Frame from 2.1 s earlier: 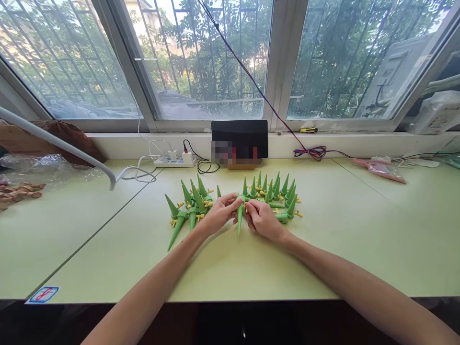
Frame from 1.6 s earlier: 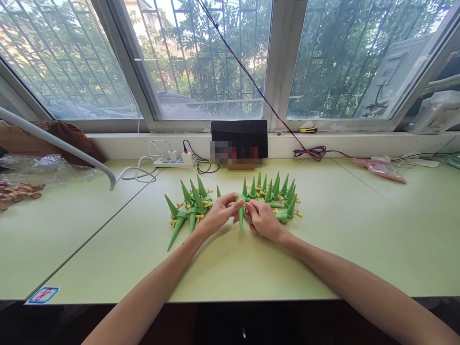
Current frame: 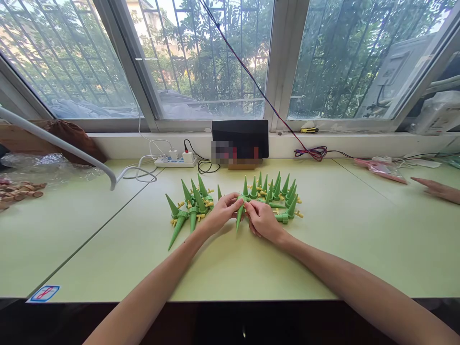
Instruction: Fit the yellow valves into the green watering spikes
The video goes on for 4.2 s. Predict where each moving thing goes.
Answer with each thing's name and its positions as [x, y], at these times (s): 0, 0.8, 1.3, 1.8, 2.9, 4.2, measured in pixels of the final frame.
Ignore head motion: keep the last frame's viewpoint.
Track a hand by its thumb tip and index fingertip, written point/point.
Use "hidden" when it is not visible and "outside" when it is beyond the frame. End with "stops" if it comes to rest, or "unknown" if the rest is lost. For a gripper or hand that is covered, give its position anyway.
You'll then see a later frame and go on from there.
green watering spike with yellow valve: [240, 214] [237, 215] [233, 203] [230, 210] [234, 221] [234, 221]
right hand: [244, 203]/[249, 217] [245, 200]/[247, 218] [246, 204]/[246, 214] [246, 209]/[243, 206] [247, 211]/[242, 208] [246, 213]/[241, 210]

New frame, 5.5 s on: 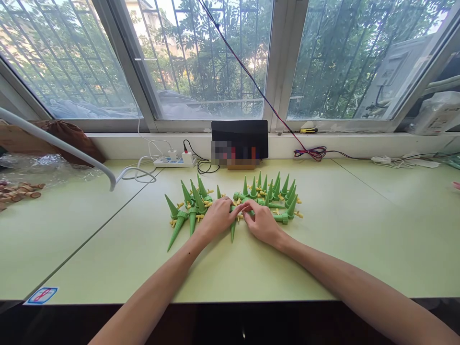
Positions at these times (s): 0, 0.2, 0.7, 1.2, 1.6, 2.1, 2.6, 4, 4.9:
left hand: [243, 204]/[236, 211] [244, 203]/[240, 205] [248, 205]/[251, 206] [247, 203]/[251, 206] [247, 202]/[246, 204] [240, 208]/[241, 208] [240, 208]/[243, 209] [241, 206]/[243, 208] [239, 203]/[241, 206]
right hand: [245, 213]/[241, 210] [245, 212]/[241, 208] [246, 206]/[247, 200] [246, 206]/[247, 200] [244, 207]/[246, 202] [244, 210]/[244, 206] [244, 211]/[240, 207] [243, 212]/[243, 209] [244, 214]/[241, 211]

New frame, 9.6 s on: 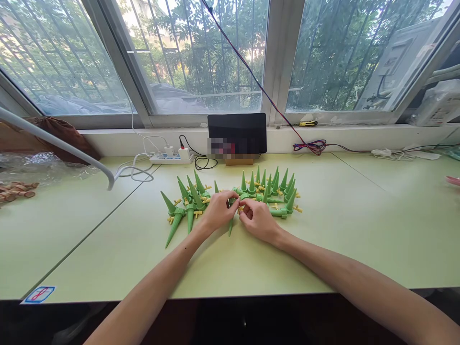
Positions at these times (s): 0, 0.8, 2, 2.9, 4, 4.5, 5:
right hand: [242, 212]/[237, 210] [242, 212]/[237, 211] [241, 212]/[237, 209] [245, 203]/[239, 206] [243, 203]/[240, 204] stops

